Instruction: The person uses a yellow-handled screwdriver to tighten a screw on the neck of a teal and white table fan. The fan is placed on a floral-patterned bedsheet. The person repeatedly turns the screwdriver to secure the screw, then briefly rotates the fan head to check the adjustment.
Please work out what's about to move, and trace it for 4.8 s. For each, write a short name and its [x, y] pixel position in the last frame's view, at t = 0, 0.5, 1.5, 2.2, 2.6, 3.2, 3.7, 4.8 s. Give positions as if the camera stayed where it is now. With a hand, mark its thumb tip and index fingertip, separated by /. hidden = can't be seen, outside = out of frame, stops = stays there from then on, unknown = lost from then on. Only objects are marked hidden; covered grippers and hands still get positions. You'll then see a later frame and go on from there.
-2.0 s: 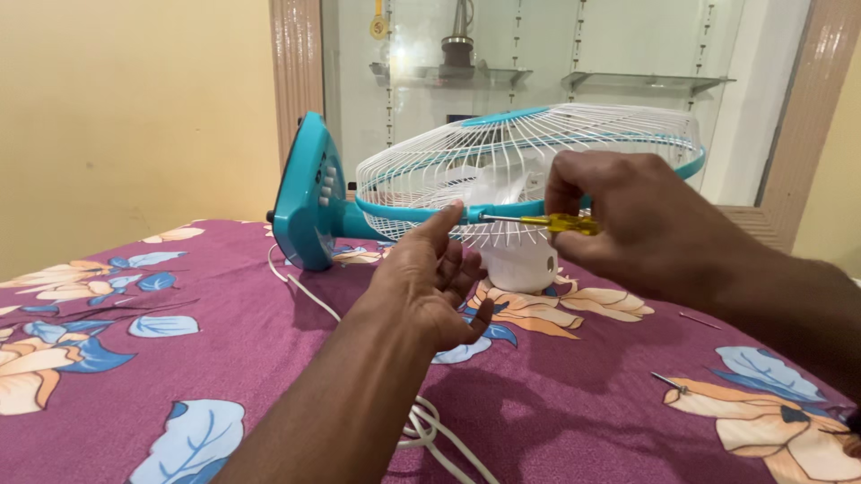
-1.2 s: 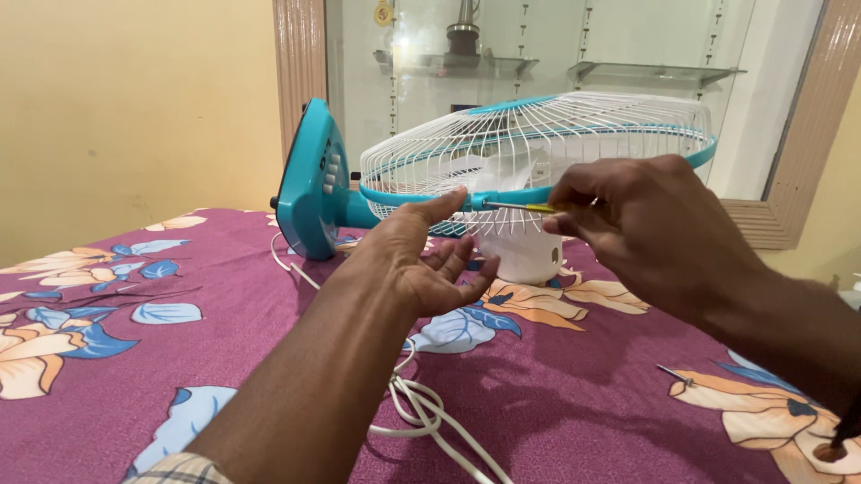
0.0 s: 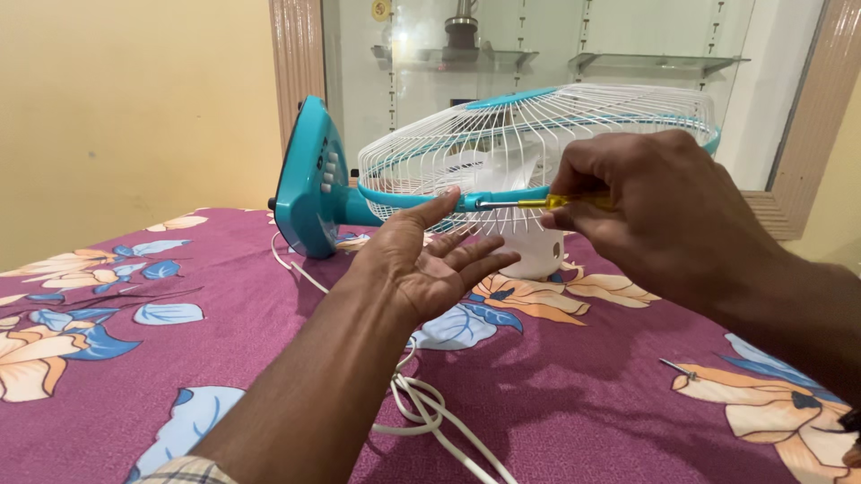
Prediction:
yellow-handled screwdriver: [550, 203] [545, 204] [542, 206] [544, 215] [548, 202] [528, 213] [544, 211] [544, 213]
left hand: [453, 191]/[468, 235] [455, 191]/[470, 228] [455, 193]/[465, 230] [453, 190]/[454, 231] [456, 192]/[448, 233] [450, 193]/[448, 230] [455, 188]/[455, 219] [454, 195]/[460, 214]
right hand: [545, 217]/[563, 206] [552, 189]/[579, 223] [536, 209]/[544, 211] [548, 235]/[566, 213] [557, 212]/[557, 199] [539, 207]/[542, 227] [539, 233]/[554, 213] [534, 230]/[566, 227]

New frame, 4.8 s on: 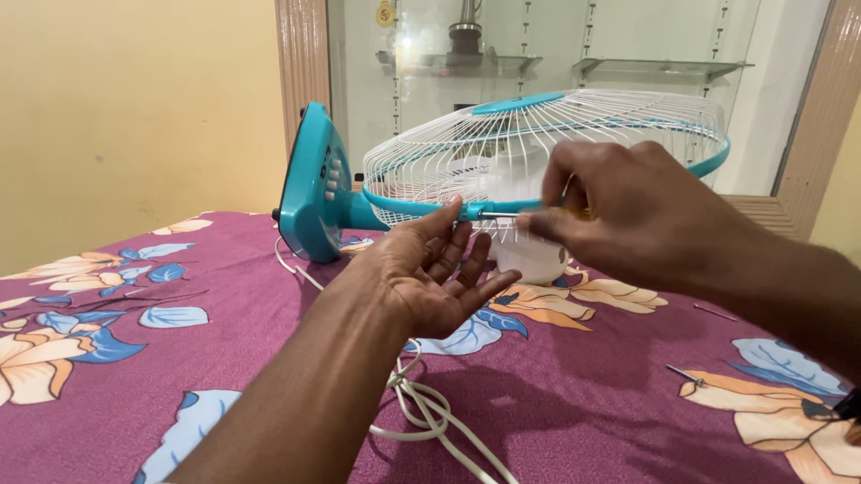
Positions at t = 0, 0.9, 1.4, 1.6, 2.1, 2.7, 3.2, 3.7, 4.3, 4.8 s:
right hand: [535, 233]/[567, 229] [552, 212]/[558, 228] [533, 213]/[560, 254] [546, 252]/[565, 234] [554, 216]/[562, 231] [535, 207]/[555, 250] [564, 244]/[581, 226] [555, 224]/[561, 218] [531, 210]/[565, 258] [540, 215]/[553, 260]

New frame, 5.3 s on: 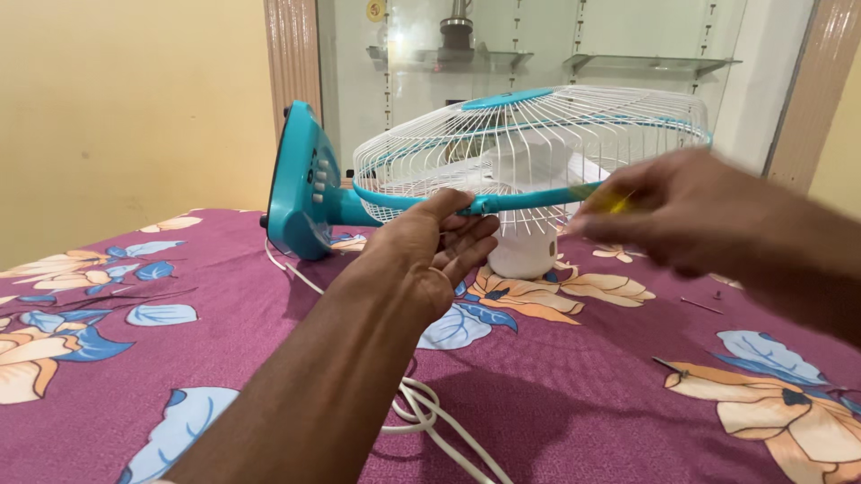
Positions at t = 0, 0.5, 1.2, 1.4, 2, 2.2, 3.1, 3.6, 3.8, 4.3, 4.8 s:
yellow-handled screwdriver: [605, 200] [731, 207] [724, 210] [731, 221] [759, 226] [764, 227] [757, 218] [808, 204] [726, 217] [553, 237] [543, 243]
teal and white table fan: [488, 176] [489, 181] [490, 186] [489, 190] [510, 191] [523, 185] [509, 189] [515, 180] stops
left hand: [463, 193]/[470, 211] [464, 210]/[469, 227] [383, 180]/[345, 260] [391, 183]/[358, 259] [422, 169]/[406, 216] [428, 158]/[429, 193] [416, 234]/[425, 280] [465, 160]/[387, 216] [461, 155]/[383, 215] [449, 159]/[382, 219] [448, 163]/[384, 221]
right hand: [584, 224]/[605, 231] [720, 129]/[730, 192] [736, 166]/[710, 193] [743, 176]/[714, 179] [769, 182]/[747, 196] [775, 180]/[757, 211] [760, 171]/[745, 213] [803, 173]/[768, 204] [726, 202]/[693, 233] [546, 252]/[554, 226] [537, 256]/[547, 234]

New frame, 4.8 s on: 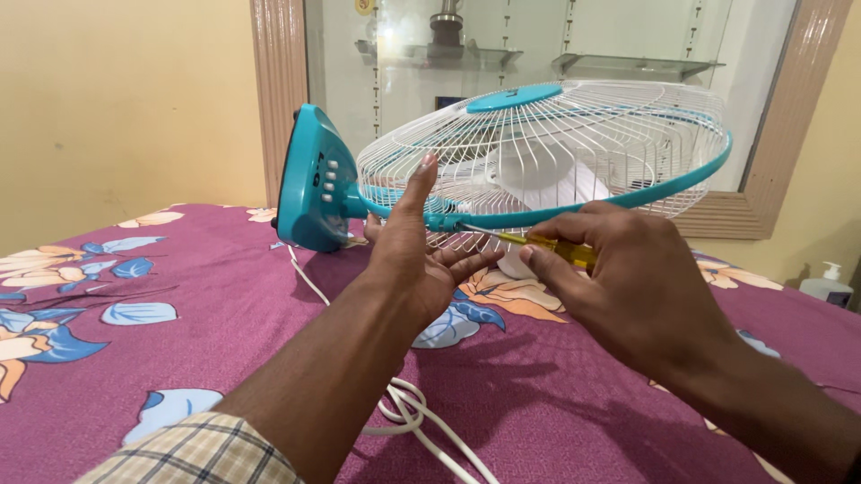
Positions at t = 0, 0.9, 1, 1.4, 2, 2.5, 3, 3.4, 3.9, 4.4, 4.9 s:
yellow-handled screwdriver: [531, 243] [526, 225] [526, 224] [529, 222] [531, 206] [504, 217] [507, 213] [520, 203] [513, 203] [516, 223] [525, 204]
left hand: [435, 161]/[370, 220] [406, 206]/[396, 237] [418, 209]/[409, 229] [424, 208]/[430, 219] [427, 198]/[429, 214] [421, 198]/[425, 213] [428, 194]/[432, 205] stops
right hand: [525, 257]/[536, 233] [519, 242]/[529, 216] [519, 242]/[528, 216] [526, 240]/[539, 217] [531, 219]/[543, 210] [501, 210]/[526, 238] [515, 220]/[538, 234] [526, 214]/[530, 206] [517, 199]/[525, 209] [518, 201]/[519, 246] [536, 219]/[541, 208]

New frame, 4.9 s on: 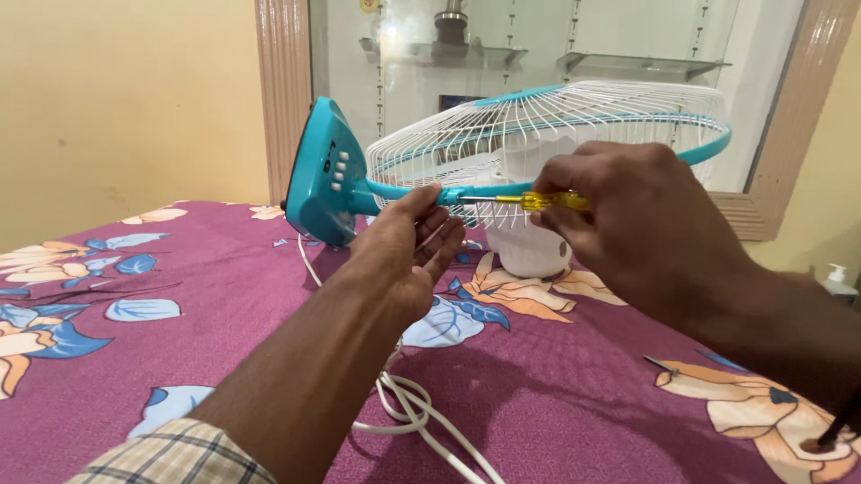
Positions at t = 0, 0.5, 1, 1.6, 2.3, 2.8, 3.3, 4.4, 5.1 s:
yellow-handled screwdriver: [527, 200] [524, 192] [515, 205] [520, 222] [536, 198] [532, 195] [531, 198] [505, 206] [551, 212]
right hand: [538, 215]/[543, 205] [534, 212]/[544, 201] [521, 201]/[535, 229] [528, 205]/[510, 242] [548, 224]/[548, 191] [544, 215]/[540, 190] [540, 214]/[535, 190] [501, 205]/[511, 236] [549, 206]/[543, 244]

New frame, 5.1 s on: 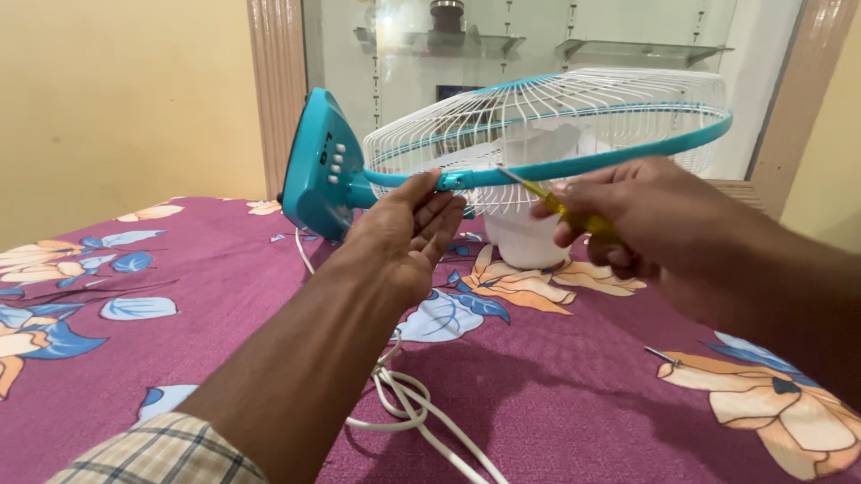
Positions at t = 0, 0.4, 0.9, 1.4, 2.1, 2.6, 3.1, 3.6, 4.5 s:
yellow-handled screwdriver: [554, 203] [534, 190] [534, 186] [527, 183] [517, 203] [559, 181] [535, 195] [530, 191] [529, 190]
right hand: [552, 196]/[546, 235] [537, 208]/[534, 184] [535, 199]/[533, 184] [534, 193]/[550, 188] [526, 186]/[537, 218] [568, 176]/[567, 189] [542, 208]/[538, 189] [538, 203]/[536, 190] [536, 200]/[531, 191]

